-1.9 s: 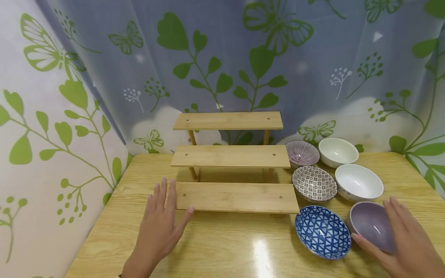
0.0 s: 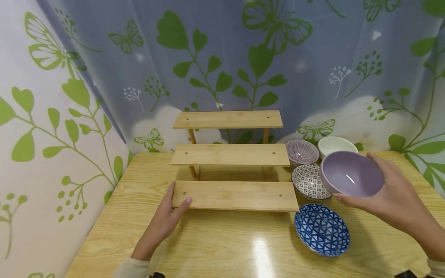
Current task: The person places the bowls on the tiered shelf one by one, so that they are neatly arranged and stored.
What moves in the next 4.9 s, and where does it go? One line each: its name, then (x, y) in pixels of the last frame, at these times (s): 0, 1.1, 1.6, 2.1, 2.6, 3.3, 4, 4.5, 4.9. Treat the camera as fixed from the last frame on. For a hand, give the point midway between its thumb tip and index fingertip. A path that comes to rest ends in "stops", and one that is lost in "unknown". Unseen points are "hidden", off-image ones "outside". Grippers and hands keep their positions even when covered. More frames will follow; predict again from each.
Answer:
plain lavender bowl: (352, 175) (232, 110) (217, 109) (206, 108) (201, 107) stops
right hand: (346, 172) (234, 109) (219, 110) (209, 112) (209, 111) (270, 130) (321, 213) (317, 223) (323, 220)

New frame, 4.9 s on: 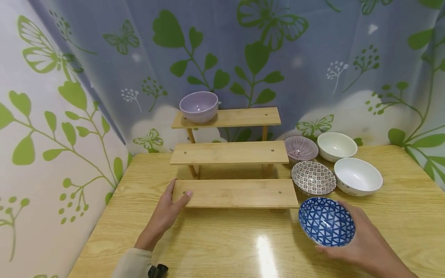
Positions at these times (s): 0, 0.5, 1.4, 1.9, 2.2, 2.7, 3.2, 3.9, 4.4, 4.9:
blue triangle-patterned bowl: (327, 222) (337, 185) (276, 108) (251, 106) (245, 105) stops
right hand: (323, 216) (333, 182) (278, 108) (254, 104) (248, 102) (252, 100) (289, 107) (351, 157) (352, 174) (348, 177)

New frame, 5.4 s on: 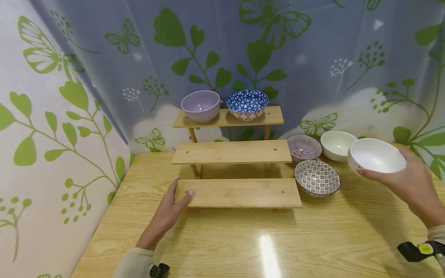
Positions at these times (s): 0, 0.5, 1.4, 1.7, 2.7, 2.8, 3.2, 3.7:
white bowl with small floral print: (376, 158) (336, 140) (235, 145) (221, 144) (204, 142) stops
right hand: (364, 160) (332, 141) (238, 143) (224, 142) (211, 144) (216, 144) (253, 148) (310, 162)

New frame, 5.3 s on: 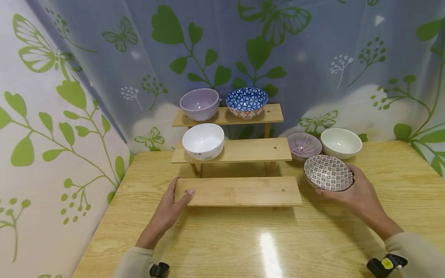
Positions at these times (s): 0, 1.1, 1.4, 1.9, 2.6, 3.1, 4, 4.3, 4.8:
brown checker-patterned bowl: (328, 174) (284, 141) (267, 139) (252, 138) stops
pale green-cream bowl: (341, 144) (341, 144) (341, 144) (341, 144) (341, 144) (341, 144) (340, 143) (347, 142) (357, 144)
right hand: (325, 175) (286, 141) (270, 141) (254, 140) (315, 140) (334, 148) (334, 145) (341, 144) (348, 148)

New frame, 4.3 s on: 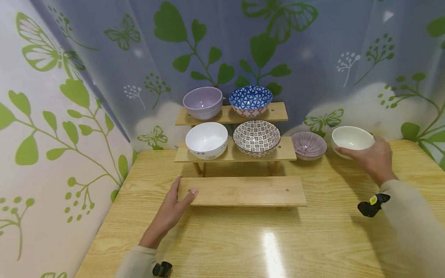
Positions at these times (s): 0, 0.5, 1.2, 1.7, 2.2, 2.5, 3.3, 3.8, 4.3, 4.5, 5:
pale green-cream bowl: (353, 141) (364, 144) (314, 176) (266, 192) (223, 189) (209, 184) stops
right hand: (346, 144) (355, 148) (315, 172) (268, 186) (228, 185) (214, 182) (245, 183) (309, 165) (317, 149) (308, 146) (302, 147)

